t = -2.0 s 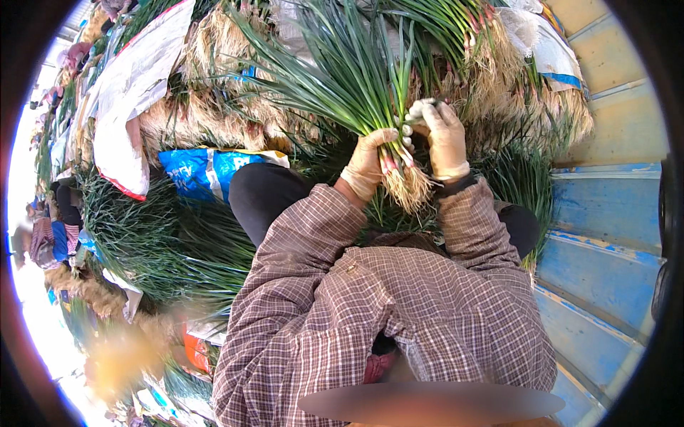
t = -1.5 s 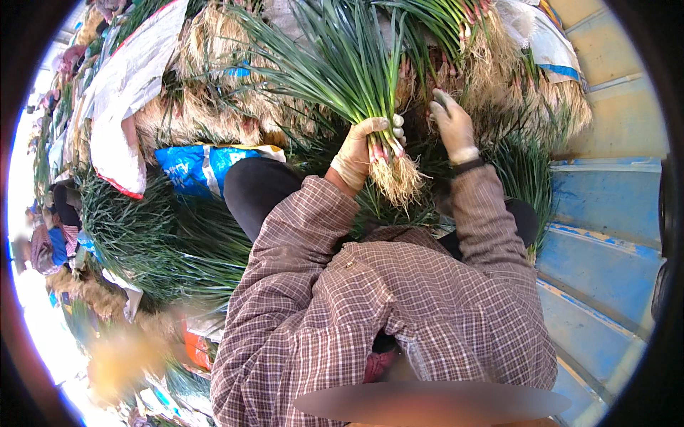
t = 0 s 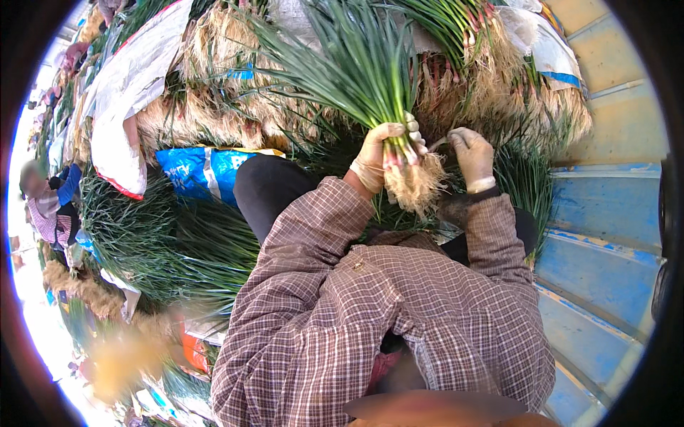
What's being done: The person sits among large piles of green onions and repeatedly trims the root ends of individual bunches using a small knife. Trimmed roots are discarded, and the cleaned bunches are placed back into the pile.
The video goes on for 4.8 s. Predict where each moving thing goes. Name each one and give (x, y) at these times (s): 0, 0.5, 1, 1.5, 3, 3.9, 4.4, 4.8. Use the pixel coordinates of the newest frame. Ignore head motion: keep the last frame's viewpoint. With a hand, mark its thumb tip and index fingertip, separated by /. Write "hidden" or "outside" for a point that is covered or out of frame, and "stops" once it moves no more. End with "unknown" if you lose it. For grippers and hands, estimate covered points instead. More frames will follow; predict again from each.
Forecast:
large bunch of green onions: (374, 88) (368, 90) (370, 85) (363, 81) (340, 48) (345, 64) (351, 68) (341, 59)
left hand: (397, 125)/(409, 118) (382, 133)/(397, 122) (386, 120)/(400, 111) (405, 124)/(409, 127) (371, 81)/(384, 86) (379, 91)/(393, 85) (376, 97)/(396, 94) (367, 96)/(389, 87)
right hand: (452, 133)/(453, 130) (437, 114)/(427, 112) (425, 161)/(410, 127) (425, 172)/(430, 162) (461, 28)/(467, 28) (415, 92)/(409, 91) (424, 81)/(413, 92) (463, 86)/(460, 79)

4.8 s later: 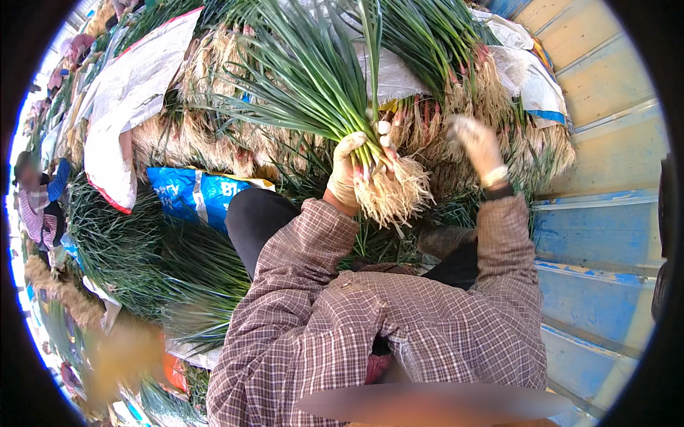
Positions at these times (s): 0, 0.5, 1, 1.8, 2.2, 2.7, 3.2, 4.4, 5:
large bunch of green onions: (338, 100) (345, 105) (350, 108) (342, 107) (358, 111) (362, 119) (361, 118) (351, 117) (365, 125)
single green onion: hidden hidden hidden hidden hidden hidden hidden (441, 86) (406, 130)
left hand: (361, 138)/(382, 130) (379, 135)/(401, 123) (375, 144)/(397, 142) (367, 142)/(391, 143) (379, 144)/(406, 136) (386, 153)/(407, 155) (384, 155)/(403, 156) (372, 150)/(394, 147) (381, 158)/(408, 157)
right hand: (451, 128)/(449, 120) (436, 133)/(434, 125) (404, 117)/(396, 119) (456, 87)/(462, 83) (416, 163)/(412, 148) (425, 155)/(425, 139) (411, 137)/(409, 131) (446, 132)/(454, 121) (417, 185)/(417, 178)

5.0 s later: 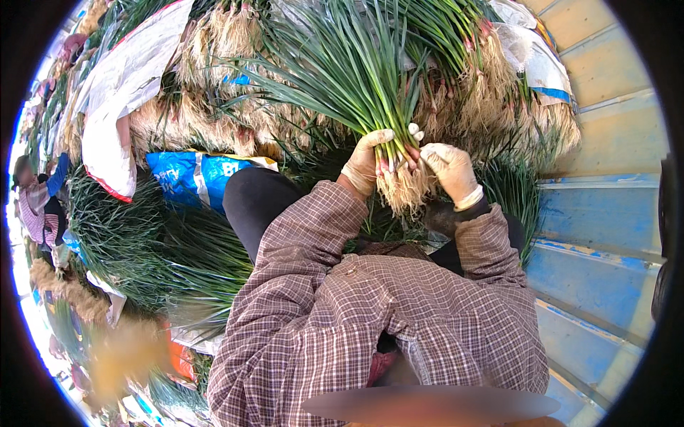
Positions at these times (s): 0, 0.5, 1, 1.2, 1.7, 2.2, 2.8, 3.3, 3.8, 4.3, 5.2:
large bunch of green onions: (370, 96) (352, 97) (364, 97) (362, 97) (365, 97) (369, 113) (362, 113) (140, 237) (210, 253) (201, 245) (201, 245)
single green onion: (411, 101) (520, 119) hidden hidden hidden hidden hidden hidden hidden hidden hidden
left hand: (388, 129)/(414, 129) (374, 129)/(400, 124) (385, 131)/(404, 124) (384, 133)/(404, 126) (386, 129)/(409, 129) (403, 151)/(423, 155) (409, 159)/(418, 140) (149, 232)/(161, 211) (262, 247)/(269, 243) (243, 266)/(221, 266) (267, 245)/(259, 235)
right hand: (424, 157)/(423, 150) (511, 153)/(507, 143) (451, 114)/(451, 104) (434, 105)/(441, 106) (441, 179)/(440, 174) (418, 123)/(418, 117) (457, 141)/(419, 140) (406, 141)/(401, 146) (391, 161)/(388, 162) (249, 147)/(238, 145) (435, 187)/(435, 179)

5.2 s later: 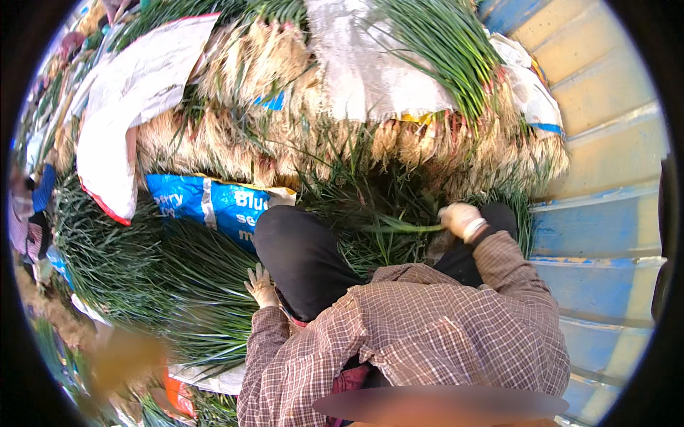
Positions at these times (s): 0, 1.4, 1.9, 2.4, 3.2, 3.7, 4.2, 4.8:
small bunch of green onions: (398, 225) (445, 106) (441, 98) (430, 102) (434, 108) (421, 113) (430, 116) (414, 107)
left hand: (275, 279)/(266, 268) (445, 133)/(445, 135) (439, 116)/(449, 121) (444, 122)/(452, 122) (441, 129)/(444, 130) (434, 131)/(439, 130) (442, 136)/(446, 140) (432, 130)/(435, 137)
right hand: (450, 218)/(449, 211) (453, 124)/(444, 125) (484, 100)/(482, 88) (464, 142)/(468, 139) (451, 178)/(443, 169) (457, 145)/(459, 142) (461, 161)/(456, 152) (463, 153)/(459, 141)

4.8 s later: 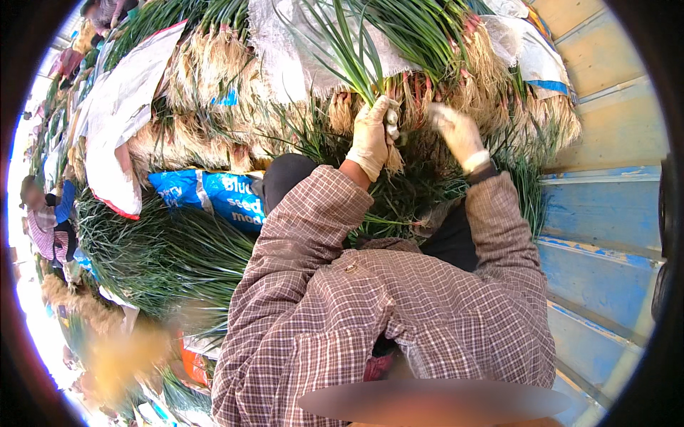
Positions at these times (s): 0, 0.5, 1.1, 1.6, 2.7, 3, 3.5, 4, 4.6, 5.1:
small bunch of green onions: (360, 77) (358, 76) (356, 78) (362, 80) (380, 84) (374, 82) (363, 83) (368, 79) (388, 85) (382, 89)
single green onion: hidden (385, 74) (392, 93) hidden hidden hidden hidden hidden hidden hidden
single green onion: hidden hidden hidden hidden hidden hidden (463, 93) (456, 67) hidden hidden
left hand: (384, 98)/(390, 106) (385, 100)/(391, 101) (380, 100)/(386, 99) (384, 94)/(391, 92) (402, 111)/(401, 106) (400, 119)/(397, 107) (383, 103)/(387, 114) (392, 107)/(399, 108) (415, 117)/(418, 116) (414, 127)/(416, 127)
right hand: (437, 119)/(433, 106) (418, 104)/(417, 93) (412, 132)/(404, 128) (519, 198)/(519, 192) (406, 120)/(409, 87) (432, 109)/(436, 112) (465, 124)/(452, 127) (480, 119)/(480, 109) (554, 197)/(555, 188) (435, 118)/(440, 104)

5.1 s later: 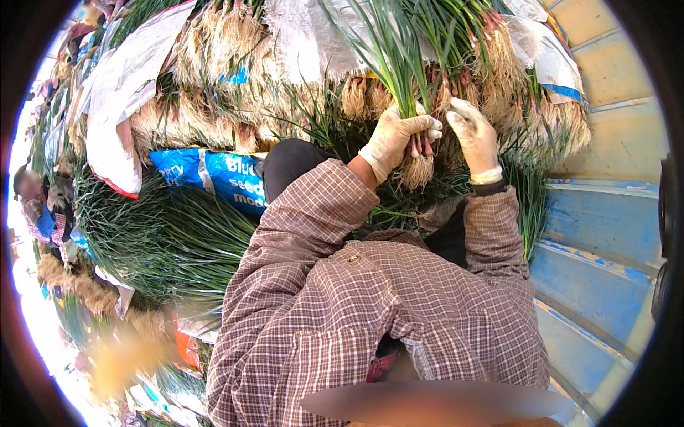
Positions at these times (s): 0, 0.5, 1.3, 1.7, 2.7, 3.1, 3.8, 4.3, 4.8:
small bunch of green onions: (400, 77) (401, 76) (399, 71) (398, 73) (381, 66) (382, 61) (390, 73) (386, 69) (395, 73)
left hand: (430, 118)/(431, 118) (424, 113)/(422, 111) (423, 101)/(427, 106) (422, 114)/(422, 112) (414, 97)/(420, 99) (419, 91)/(424, 99) (419, 113)/(416, 117) (420, 103)/(425, 104) (420, 108)/(427, 108)
right hand: (452, 111)/(457, 97) (469, 140)/(459, 140) (427, 136)/(430, 123) (448, 98)/(452, 102) (460, 82)/(467, 77) (447, 113)/(446, 106) (438, 132)/(444, 131) (457, 95)/(466, 93) (441, 108)/(436, 85)

